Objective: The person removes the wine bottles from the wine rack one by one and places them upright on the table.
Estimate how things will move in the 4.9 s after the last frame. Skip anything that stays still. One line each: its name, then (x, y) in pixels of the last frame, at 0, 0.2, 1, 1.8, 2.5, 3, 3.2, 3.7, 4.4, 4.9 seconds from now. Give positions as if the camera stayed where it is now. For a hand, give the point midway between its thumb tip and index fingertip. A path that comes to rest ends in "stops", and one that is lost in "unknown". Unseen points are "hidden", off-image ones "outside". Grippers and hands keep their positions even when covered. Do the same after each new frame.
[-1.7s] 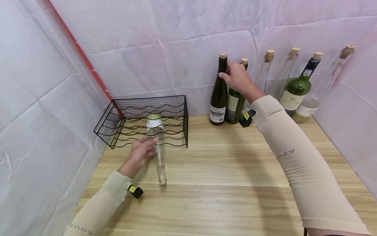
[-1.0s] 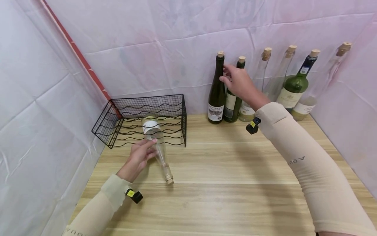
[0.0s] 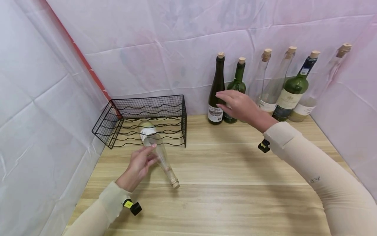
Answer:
clear wine bottle with white and yellow label: (157, 148) (157, 149) (158, 153) (155, 153) (157, 152) (161, 150) (161, 150) (163, 148) (170, 134) (181, 120)
left hand: (158, 146) (158, 147) (158, 150) (153, 151) (151, 151) (156, 150) (156, 150) (158, 150) (163, 147) (163, 143)
right hand: (224, 101) (223, 104) (213, 122) (202, 144) (186, 160) (183, 163) (182, 163) (185, 156) (195, 126) (212, 106)

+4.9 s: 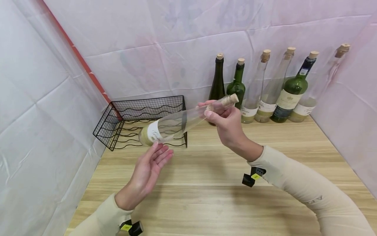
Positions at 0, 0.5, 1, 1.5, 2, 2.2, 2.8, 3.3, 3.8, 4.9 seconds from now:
clear wine bottle with white and yellow label: (180, 122) (197, 109) (220, 97) (241, 94) (259, 100) (263, 101) (273, 104) (283, 104) (298, 107) (316, 106)
left hand: (164, 144) (161, 140) (161, 136) (160, 133) (161, 132) (161, 131) (161, 126) (163, 126) (164, 128) (165, 130)
right hand: (211, 108) (235, 90) (264, 73) (285, 68) (295, 68) (297, 69) (302, 72) (307, 74) (317, 74) (337, 74)

